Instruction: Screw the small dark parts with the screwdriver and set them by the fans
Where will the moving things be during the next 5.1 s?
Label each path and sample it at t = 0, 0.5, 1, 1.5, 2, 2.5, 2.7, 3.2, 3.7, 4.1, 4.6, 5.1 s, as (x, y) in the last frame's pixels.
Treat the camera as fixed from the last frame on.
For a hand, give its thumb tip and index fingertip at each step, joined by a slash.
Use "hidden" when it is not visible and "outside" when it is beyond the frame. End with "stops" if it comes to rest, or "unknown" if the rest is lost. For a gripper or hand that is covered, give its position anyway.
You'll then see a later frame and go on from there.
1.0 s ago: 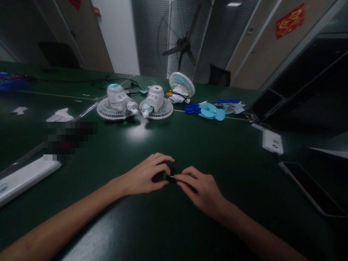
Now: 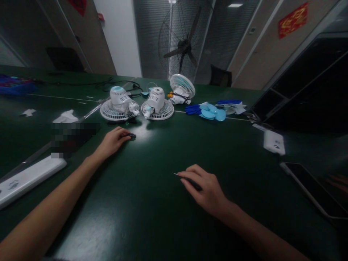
small black oval part: (132, 136) (128, 134) (130, 134) (130, 133) (131, 134) (131, 134) (132, 133) (140, 141) (166, 173) (167, 175) (170, 178) (133, 137)
left hand: (132, 137)/(132, 135) (123, 137)/(119, 137) (132, 135)/(129, 134) (129, 131)/(127, 130) (130, 133)/(129, 132) (130, 134)/(132, 131) (131, 134)/(133, 132) (140, 141)/(141, 139) (166, 177)/(173, 170) (167, 179)/(175, 170) (167, 183)/(179, 170) (132, 139)/(134, 131)

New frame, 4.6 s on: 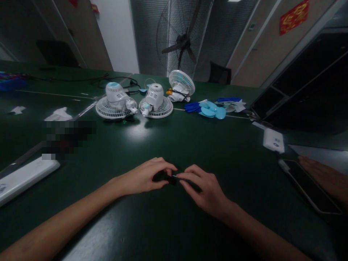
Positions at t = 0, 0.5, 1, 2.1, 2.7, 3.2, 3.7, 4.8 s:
small black oval part: (170, 179) (131, 136) (120, 131) (121, 132) (122, 130) (121, 133) (166, 176) (167, 179)
left hand: (167, 185)/(179, 171) (130, 138)/(132, 129) (120, 135)/(113, 133) (123, 130)/(121, 124) (122, 129)/(120, 126) (121, 132)/(120, 128) (168, 176)/(171, 169) (171, 187)/(183, 174)

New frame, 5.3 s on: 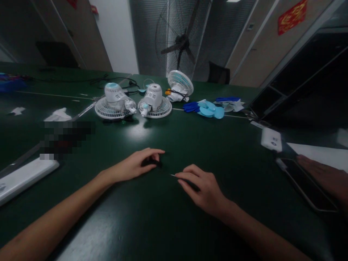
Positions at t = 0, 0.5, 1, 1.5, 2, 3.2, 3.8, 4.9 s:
small black oval part: (156, 163) (115, 130) (115, 132) (115, 132) (116, 131) (159, 171) (163, 177) (165, 180)
left hand: (155, 166)/(165, 153) (117, 132)/(117, 125) (112, 137)/(109, 136) (109, 129)/(108, 122) (117, 130)/(115, 124) (161, 176)/(166, 174) (166, 183)/(169, 180) (163, 183)/(170, 181)

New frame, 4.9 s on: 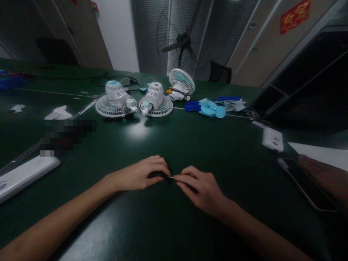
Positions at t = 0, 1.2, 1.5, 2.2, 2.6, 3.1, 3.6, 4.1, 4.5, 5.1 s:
small black oval part: (167, 178) (123, 132) (124, 132) (124, 131) (126, 130) (159, 157) (164, 173) (166, 175) (167, 174) (119, 129)
left hand: (165, 181)/(172, 180) (118, 129)/(114, 128) (125, 131)/(123, 130) (125, 129)/(123, 131) (127, 132)/(126, 133) (157, 161)/(159, 162) (165, 178)/(167, 175) (166, 180)/(171, 175) (163, 178)/(172, 172) (119, 132)/(119, 124)

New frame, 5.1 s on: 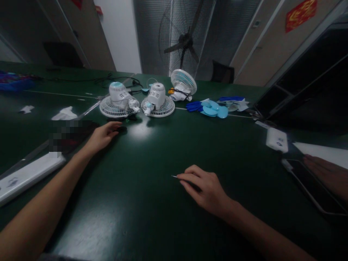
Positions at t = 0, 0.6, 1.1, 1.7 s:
left hand: (122, 132)/(122, 124) (114, 134)/(109, 133) (111, 134)/(110, 133) (123, 131)/(120, 130)

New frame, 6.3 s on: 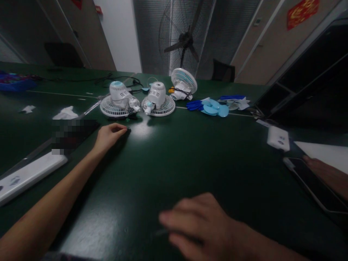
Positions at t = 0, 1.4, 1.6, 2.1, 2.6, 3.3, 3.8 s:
small black screwdriver: hidden (189, 172) (191, 168) (202, 159) stops
small black oval part: (127, 131) (169, 170) (169, 171) (180, 162) (130, 132) stops
left hand: (128, 130)/(126, 129) (168, 175)/(177, 164) (168, 176)/(177, 161) (178, 169)/(184, 167) (132, 134)/(134, 128) (122, 128)/(119, 125) (121, 129)/(118, 128)

